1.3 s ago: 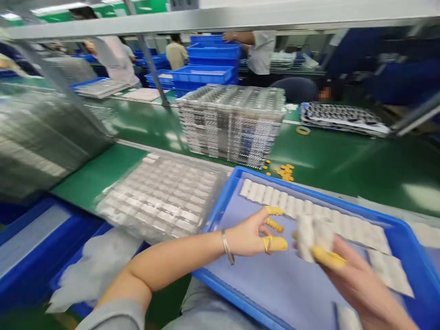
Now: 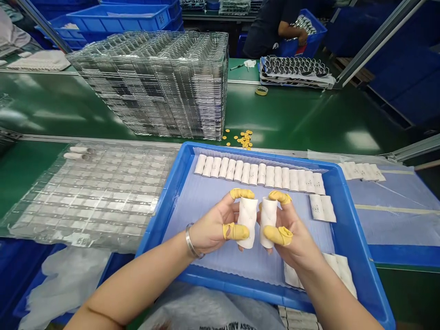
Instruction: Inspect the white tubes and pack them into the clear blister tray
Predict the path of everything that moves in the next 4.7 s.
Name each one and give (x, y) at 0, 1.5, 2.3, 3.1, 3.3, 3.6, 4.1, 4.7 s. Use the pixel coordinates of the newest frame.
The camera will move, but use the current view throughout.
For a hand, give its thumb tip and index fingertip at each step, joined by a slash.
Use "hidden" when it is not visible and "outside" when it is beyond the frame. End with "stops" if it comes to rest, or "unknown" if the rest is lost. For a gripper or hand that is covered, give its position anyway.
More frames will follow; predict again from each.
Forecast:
left hand: (250, 235)/(252, 199) (246, 221)/(252, 190) (245, 226)/(249, 189) (246, 227)/(246, 188) (243, 219)/(244, 184) (246, 224)/(246, 188) (244, 219)/(248, 187) (248, 223)/(246, 187)
right hand: (265, 227)/(268, 197) (271, 220)/(264, 191) (274, 222)/(268, 191) (270, 222)/(268, 189) (273, 217)/(273, 187) (272, 218)/(269, 189) (272, 217)/(268, 189) (276, 209)/(269, 189)

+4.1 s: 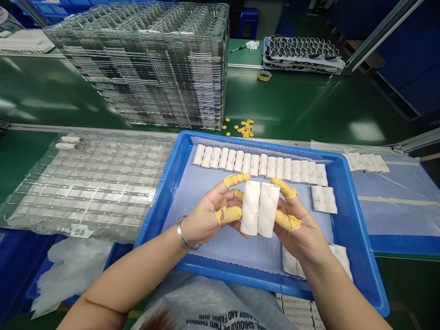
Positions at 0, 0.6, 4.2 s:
left hand: (246, 212)/(249, 177) (249, 215)/(247, 178) (48, 143)/(46, 140)
right hand: (276, 209)/(271, 180) (280, 201)/(272, 179) unknown

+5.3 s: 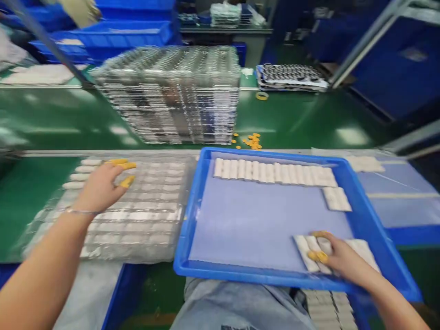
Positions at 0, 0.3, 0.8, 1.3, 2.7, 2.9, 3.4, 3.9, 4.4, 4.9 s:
white tube: (313, 249) (328, 235) (278, 214) (273, 214) (271, 223) (272, 222) (273, 223) (270, 224) (279, 220) (280, 219)
white tube: (325, 249) (347, 237) (314, 229) (296, 215) (288, 222) (288, 222) (288, 223) (286, 223) (293, 219) (295, 218)
left hand: (133, 177)/(135, 169) (210, 202)/(217, 193) (304, 231)/(290, 201) (282, 216)/(270, 196) (281, 213)/(271, 209) (286, 224)/(272, 210) (269, 197)/(275, 206) (284, 221)/(271, 211) (283, 232)/(282, 196) (281, 223)/(282, 194)
right hand: (309, 252)/(312, 242) (326, 232)/(325, 230) (310, 208)/(286, 205) (297, 212)/(284, 198) (293, 224)/(286, 199) (292, 225)/(285, 199) (291, 224)/(284, 198) (290, 224)/(282, 199) (301, 218)/(288, 193) (305, 216)/(290, 191)

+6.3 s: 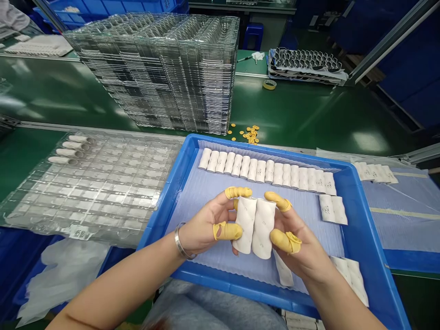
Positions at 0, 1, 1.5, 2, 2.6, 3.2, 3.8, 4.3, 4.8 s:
left hand: (244, 234)/(250, 196) (243, 235)/(249, 195) (243, 228)/(251, 191) (242, 228)/(249, 191) (243, 232)/(252, 194) (241, 229)/(252, 193) (243, 239)/(250, 195) (241, 224)/(250, 189) (244, 232)/(253, 208)
right hand: (273, 229)/(266, 195) (273, 225)/(268, 194) (272, 223)/(267, 194) (273, 222)/(268, 194) (263, 249)/(264, 194) (271, 231)/(266, 192) (267, 239)/(271, 191) (274, 228)/(271, 189) (260, 234)/(264, 216)

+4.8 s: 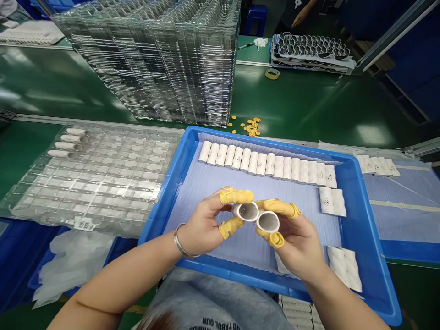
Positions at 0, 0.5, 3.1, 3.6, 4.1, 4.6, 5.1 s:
white tube: (245, 212) (245, 215) hidden hidden hidden hidden outside
white tube: (267, 221) (270, 220) hidden hidden hidden hidden outside
white tube: (282, 264) (282, 264) (282, 264) (282, 264) (359, 271) (329, 256) (255, 236)
white tube: (338, 266) (338, 266) hidden hidden (340, 271) (331, 256) (279, 228)
left hand: (244, 223)/(254, 200) (246, 226)/(255, 203) (55, 167)/(53, 162) (52, 153)/(56, 139) unknown

